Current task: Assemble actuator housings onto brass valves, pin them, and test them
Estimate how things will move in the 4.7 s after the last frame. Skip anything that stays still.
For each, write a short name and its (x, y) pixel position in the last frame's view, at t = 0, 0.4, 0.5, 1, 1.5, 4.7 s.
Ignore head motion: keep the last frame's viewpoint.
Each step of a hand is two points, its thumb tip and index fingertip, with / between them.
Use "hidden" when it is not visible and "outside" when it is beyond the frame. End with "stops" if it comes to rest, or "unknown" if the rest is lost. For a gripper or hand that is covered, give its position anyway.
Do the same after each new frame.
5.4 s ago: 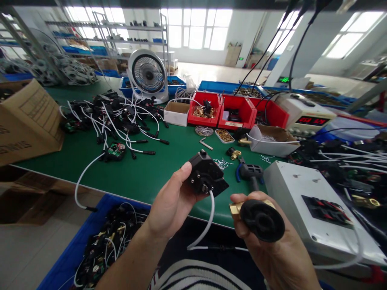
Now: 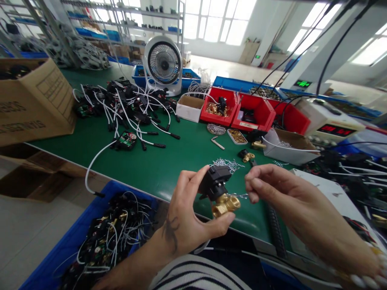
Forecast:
black actuator housing with white cable: (215, 181) (208, 174) (204, 172) (205, 169) (220, 181) (221, 188)
brass valve with black collar: (225, 205) (218, 182) (214, 181) (216, 188) (232, 205) (226, 206)
black rubber mallet: (274, 222) (274, 222) (274, 222) (274, 222) (274, 222) (334, 190)
silver cotter pin: (243, 196) (243, 193) (243, 192) (243, 188) (243, 183) hidden
left hand: (229, 215)/(211, 167) (224, 187)/(208, 163) (220, 186)/(204, 161) (220, 196)/(199, 155) (235, 213)/(215, 164) (231, 215)/(226, 180)
right hand: (250, 177)/(245, 180) (237, 183)/(235, 180) (233, 190)/(233, 189) (208, 180)/(211, 180) (255, 180)/(250, 179) (302, 216)/(299, 243)

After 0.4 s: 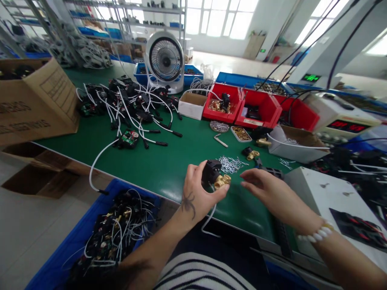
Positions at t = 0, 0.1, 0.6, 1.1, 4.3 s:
black actuator housing with white cable: (211, 173) (207, 171) (208, 168) (223, 180) (224, 187)
brass valve with black collar: (221, 181) (217, 180) (219, 187) (235, 205) (229, 205)
black rubber mallet: (272, 177) (272, 177) (272, 177) (272, 177) (345, 191)
silver cotter pin: (247, 192) (247, 191) (248, 187) (248, 183) hidden
left hand: (227, 186)/(211, 162) (223, 185)/(207, 159) (223, 195)/(202, 154) (239, 213)/(218, 162) (234, 215)/(229, 179)
right hand: (240, 182)/(238, 179) (237, 189)/(236, 188) (211, 179)/(214, 179) (260, 179)/(255, 178) (310, 217)/(306, 245)

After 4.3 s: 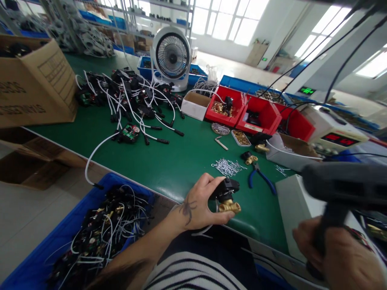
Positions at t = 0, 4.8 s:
black rubber mallet: (339, 200) (298, 199)
right hand: (307, 222)/(300, 249) (296, 222)/(303, 258)

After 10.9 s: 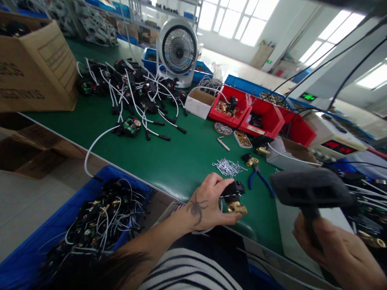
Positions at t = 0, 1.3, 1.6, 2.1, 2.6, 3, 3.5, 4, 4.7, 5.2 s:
black actuator housing with white cable: (233, 192) (259, 201) (292, 211) (308, 219) (290, 212) (268, 197) (275, 202) (285, 207) (285, 214) (284, 215)
brass valve with black collar: (236, 209) (265, 230) (287, 246) (301, 258) (284, 249) (271, 230) (273, 239) (283, 248) hidden hidden
black rubber mallet: (310, 201) (303, 191) stops
left hand: (241, 218)/(237, 181) (272, 245)/(262, 205) (309, 276)/(298, 223) (303, 238)/(305, 236) (283, 229)/(289, 232) (271, 194)/(257, 188) (275, 194)/(262, 191) (279, 197)/(269, 193) (298, 249)/(271, 192) (296, 255)/(271, 192)
right hand: (290, 213)/(294, 245) (272, 213)/(275, 198) (296, 222)/(287, 189) (315, 234)/(308, 198) (296, 223)/(288, 200) (294, 207)/(289, 179) (321, 192)/(313, 197) (319, 191)/(313, 194) stops

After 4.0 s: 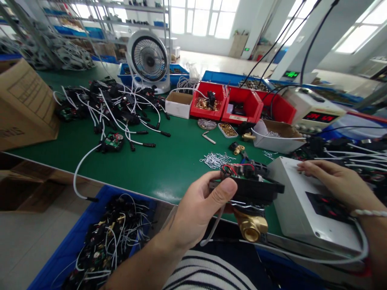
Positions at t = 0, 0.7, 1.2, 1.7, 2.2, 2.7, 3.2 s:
black actuator housing with white cable: (251, 186) (250, 193) (249, 194) (234, 182) (243, 186) (228, 176) (243, 182)
brass valve with black collar: (252, 226) hidden hidden (249, 220) (243, 224) (238, 207) (236, 215)
left hand: (238, 178)/(241, 176) (262, 223)/(238, 174) (263, 229)/(237, 174) (230, 174)/(230, 178) (240, 180)/(231, 173) (224, 168)/(226, 172) (217, 168)/(233, 173)
right hand: (303, 164)/(298, 167) (302, 165)/(299, 167) (302, 166)/(298, 167) (298, 169)/(300, 169) (299, 169)/(300, 168) (296, 168)/(300, 169) (294, 168)/(298, 168)

